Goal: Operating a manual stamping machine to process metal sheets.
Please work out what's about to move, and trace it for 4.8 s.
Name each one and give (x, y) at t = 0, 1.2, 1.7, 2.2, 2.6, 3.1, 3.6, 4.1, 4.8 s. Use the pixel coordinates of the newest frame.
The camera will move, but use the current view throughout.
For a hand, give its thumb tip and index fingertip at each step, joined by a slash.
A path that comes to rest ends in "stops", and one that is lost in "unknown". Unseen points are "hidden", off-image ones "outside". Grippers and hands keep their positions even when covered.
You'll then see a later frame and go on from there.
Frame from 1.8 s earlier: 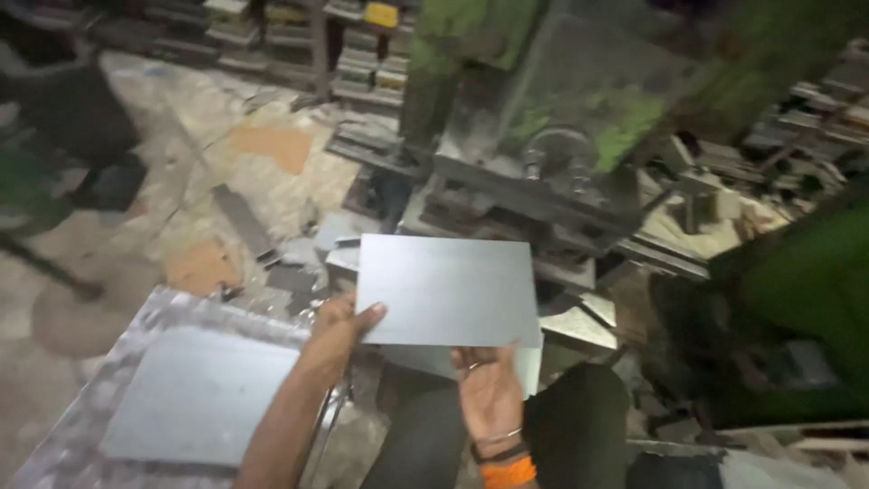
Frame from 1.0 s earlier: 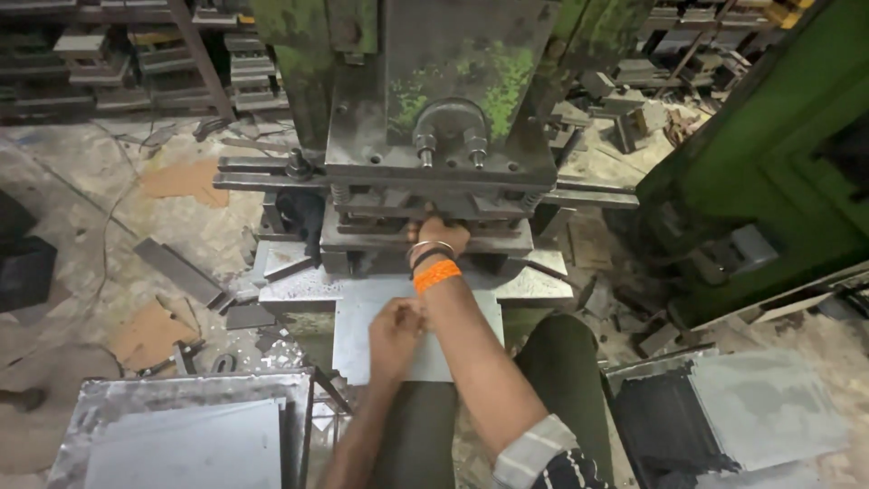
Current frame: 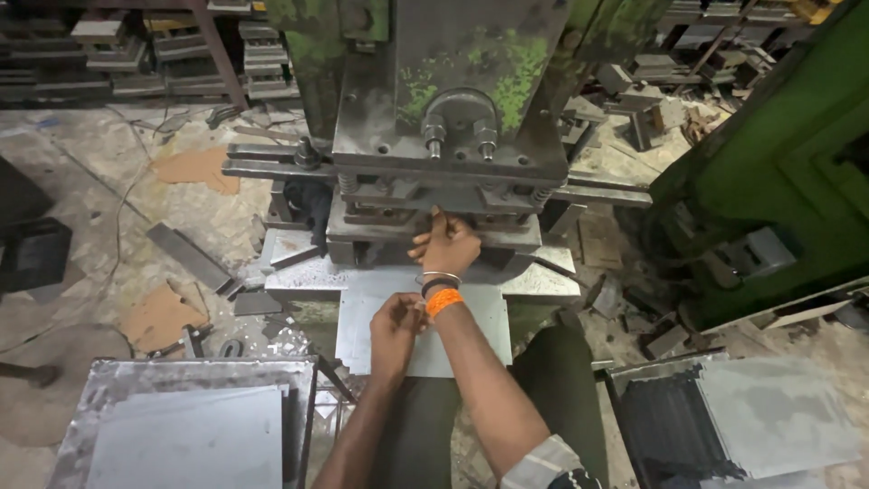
grey metal sheet: (440, 200) (430, 284) (418, 340) stops
grey metal sheet: (187, 443) (187, 443) (197, 471) (344, 321) (439, 245) (439, 199) (435, 194) (438, 199) (443, 214)
left hand: (419, 304)/(424, 301) (202, 376)/(198, 362) (220, 444)/(156, 449) (265, 375)/(272, 346) (374, 260)/(375, 252) (388, 272)/(407, 281) (423, 292)/(430, 292) (421, 303)/(429, 299) (421, 304)/(430, 298)
right hand: (435, 214)/(432, 221) (432, 336)/(424, 338) outside/(283, 477) (437, 354)/(437, 357) (444, 278)/(447, 294) (431, 213)/(422, 213) (431, 208)/(429, 218) (437, 213)/(431, 222) (442, 218)/(443, 217)

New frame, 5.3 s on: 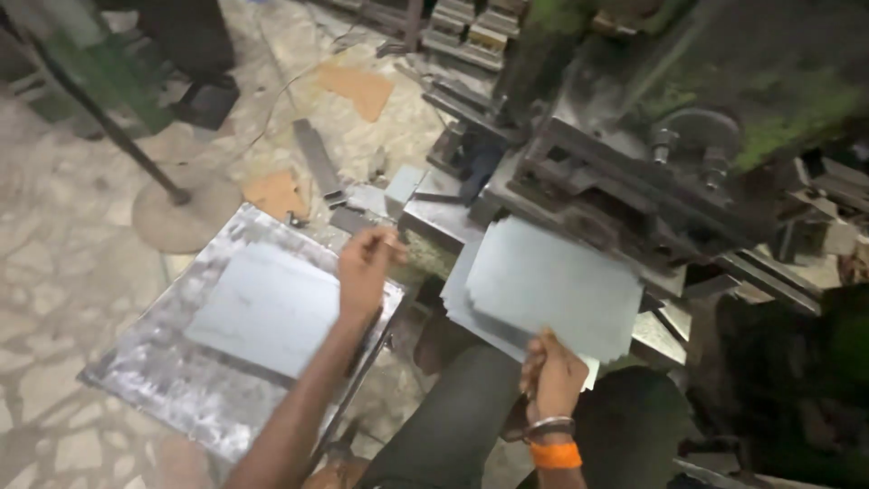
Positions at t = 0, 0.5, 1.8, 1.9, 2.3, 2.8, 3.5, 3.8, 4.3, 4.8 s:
grey metal sheet: (554, 288) (537, 324) stops
grey metal sheet: (272, 310) (303, 331) (541, 291) (561, 286) (596, 261) (599, 215) (612, 212) (612, 209) (610, 211) (621, 232)
left hand: (392, 243)/(396, 230) (338, 327)/(300, 301) (472, 293)/(473, 268) (493, 286)/(487, 260) (528, 253)/(530, 241) (520, 256)/(534, 256) (545, 284)/(551, 287) (539, 286)/(550, 288) stops
right hand: (551, 330)/(536, 346) (357, 399)/(360, 370) (565, 355)/(575, 335) (577, 346)/(590, 327) (616, 304)/(624, 305) (603, 220)/(591, 218) (607, 224)/(597, 233) (609, 225)/(600, 231) (605, 221)/(594, 228) (629, 238)/(624, 233)

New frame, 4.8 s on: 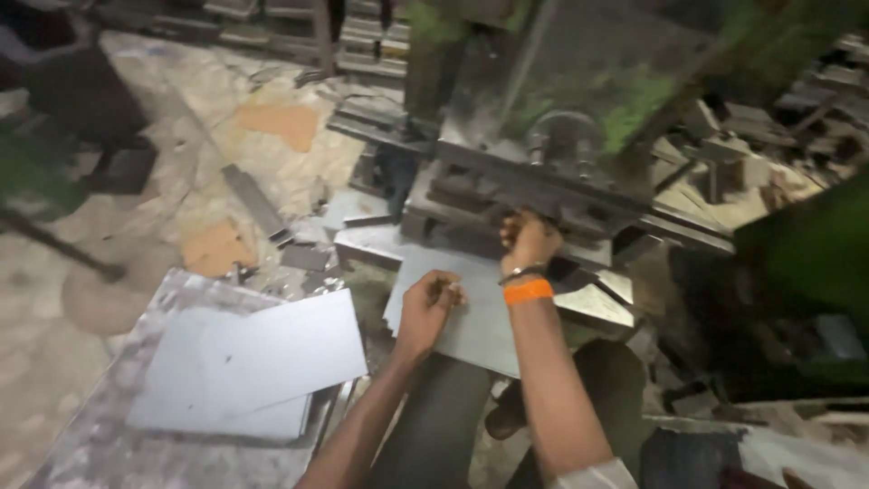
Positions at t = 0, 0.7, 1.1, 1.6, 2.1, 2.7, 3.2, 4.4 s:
grey metal sheet: (519, 211) (442, 338) stops
grey metal sheet with dark spots: (278, 356) (224, 400) (232, 400) (199, 422) (205, 417) (209, 417) (218, 413) (254, 398)
stack of grey metal sheets: (224, 376) (224, 376) (224, 376) (203, 426) (209, 421) (211, 421) (221, 416) (257, 400)
left hand: (451, 287)/(461, 284) (228, 353)/(196, 333) (177, 395)/(119, 398) (98, 457)/(68, 476) (194, 421)/(192, 453) (199, 423)/(190, 455) (200, 418)/(184, 443) (220, 417)/(225, 425)
right hand: (527, 213)/(522, 211) (328, 404)/(339, 380) (305, 420)/(313, 389) (260, 388)/(277, 356) (224, 372)/(265, 357) (237, 379)/(278, 364) (249, 381)/(292, 371) (329, 382)/(338, 386)

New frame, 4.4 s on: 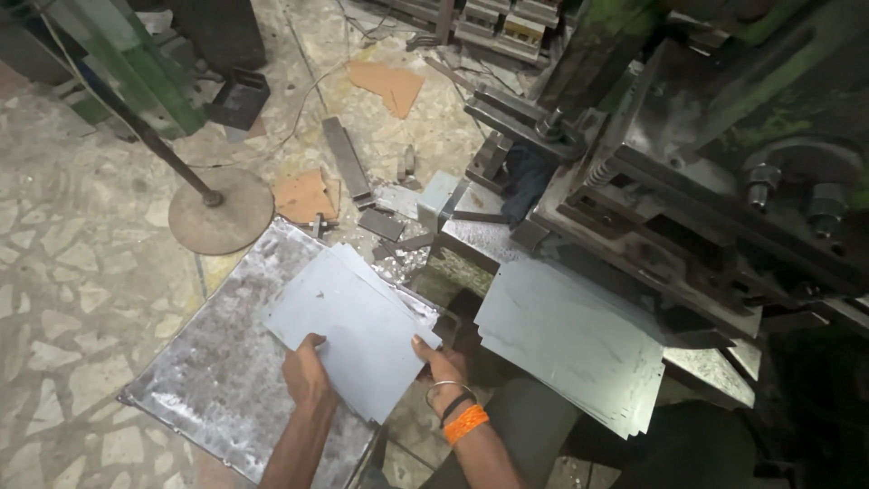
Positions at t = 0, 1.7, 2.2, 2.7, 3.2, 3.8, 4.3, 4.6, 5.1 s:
grey metal sheet with dark spots: (350, 333) (355, 299) (359, 303) (355, 297) (366, 285) (374, 290) (378, 293) (371, 288) (364, 289)
stack of grey metal sheets: (352, 336) (368, 304) (366, 309) (360, 301) (366, 288) (374, 294) stops
worn square metal-topped stool: (272, 374) (262, 345) (266, 358) (266, 341) (308, 326) stops
left hand: (316, 338)/(314, 347) (233, 426)/(247, 433) (231, 425)/(260, 450) (227, 407)/(255, 431) (251, 387)/(199, 390) (345, 243)/(302, 255) (345, 245)/(302, 257) (390, 256)/(354, 227) (330, 237)/(285, 242)
right hand: (417, 342)/(420, 348) (425, 300)/(424, 303) (415, 307)/(414, 319) (411, 310)/(411, 314) (424, 290)/(422, 310) (426, 281)/(429, 298) (425, 281)/(431, 303) (427, 310)/(435, 318) (392, 359)/(410, 316)

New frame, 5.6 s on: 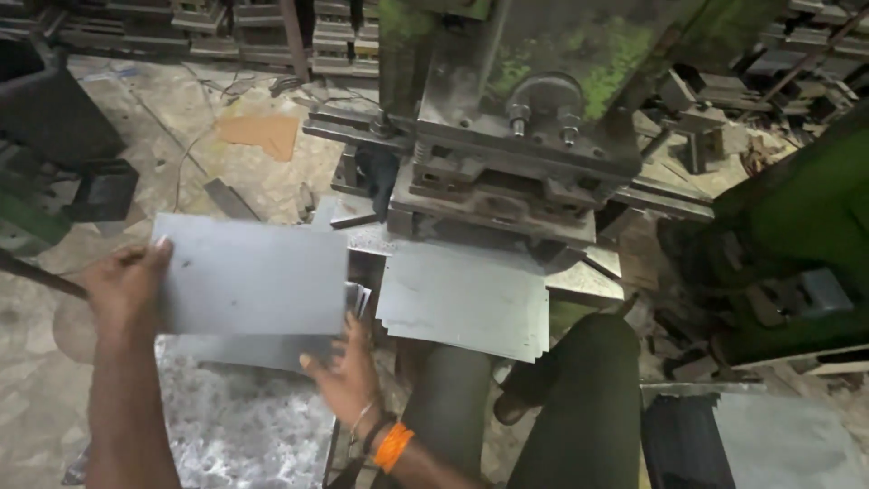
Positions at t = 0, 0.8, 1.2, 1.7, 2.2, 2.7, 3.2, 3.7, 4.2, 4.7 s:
grey metal sheet with dark spots: (250, 276) (491, 243) (483, 206) (496, 191) (502, 184) (498, 189) (501, 188) (496, 198) (483, 270) (464, 304)
grey metal sheet: (265, 346) (265, 346) (265, 346) (265, 346) (265, 346) (265, 346) (265, 346) (265, 346) (212, 325) (231, 281)
left hand: (162, 248)/(153, 262) (422, 230)/(415, 227) (419, 218)/(435, 216) (457, 274)/(464, 272) (457, 276)/(465, 275) (453, 276)/(459, 276) (447, 271)/(453, 270) (351, 256)/(349, 255) (207, 303)/(139, 330) (150, 239)/(131, 235)
right hand: (304, 362)/(349, 312) (509, 285)/(516, 282) (494, 211)/(486, 216) (496, 198)/(495, 198) (507, 195)/(500, 207) (500, 198)/(495, 208) (503, 198)/(496, 209) (500, 200)/(495, 200) (490, 316)/(487, 314) (470, 345)/(462, 377)

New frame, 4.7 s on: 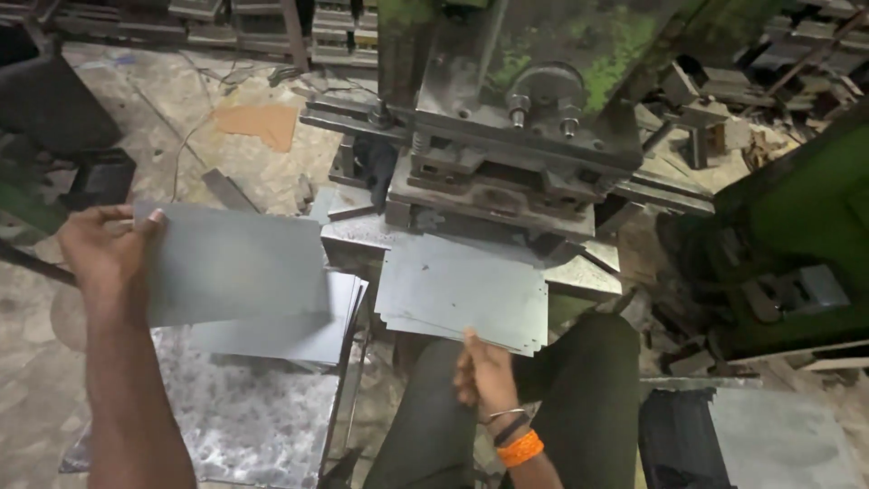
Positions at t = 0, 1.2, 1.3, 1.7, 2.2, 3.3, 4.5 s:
grey metal sheet: (234, 264) (496, 182) (499, 175) (497, 177) (505, 176) (498, 191) (467, 311)
grey metal sheet with a streak: (278, 334) (278, 334) (278, 334) (278, 334) (278, 334) (278, 334) (256, 337)
left hand: (153, 220)/(134, 216) (417, 226)/(429, 230) (420, 236)/(433, 233) (445, 248)/(450, 244) (448, 253)/(454, 254) (389, 233)/(393, 236) (224, 284)/(190, 260)
right hand: (471, 332)/(463, 364) (497, 199)/(496, 200) (495, 191)/(493, 189) (500, 193)/(495, 190) (503, 191)/(497, 203) (501, 199)/(497, 206) (366, 398)/(367, 401)

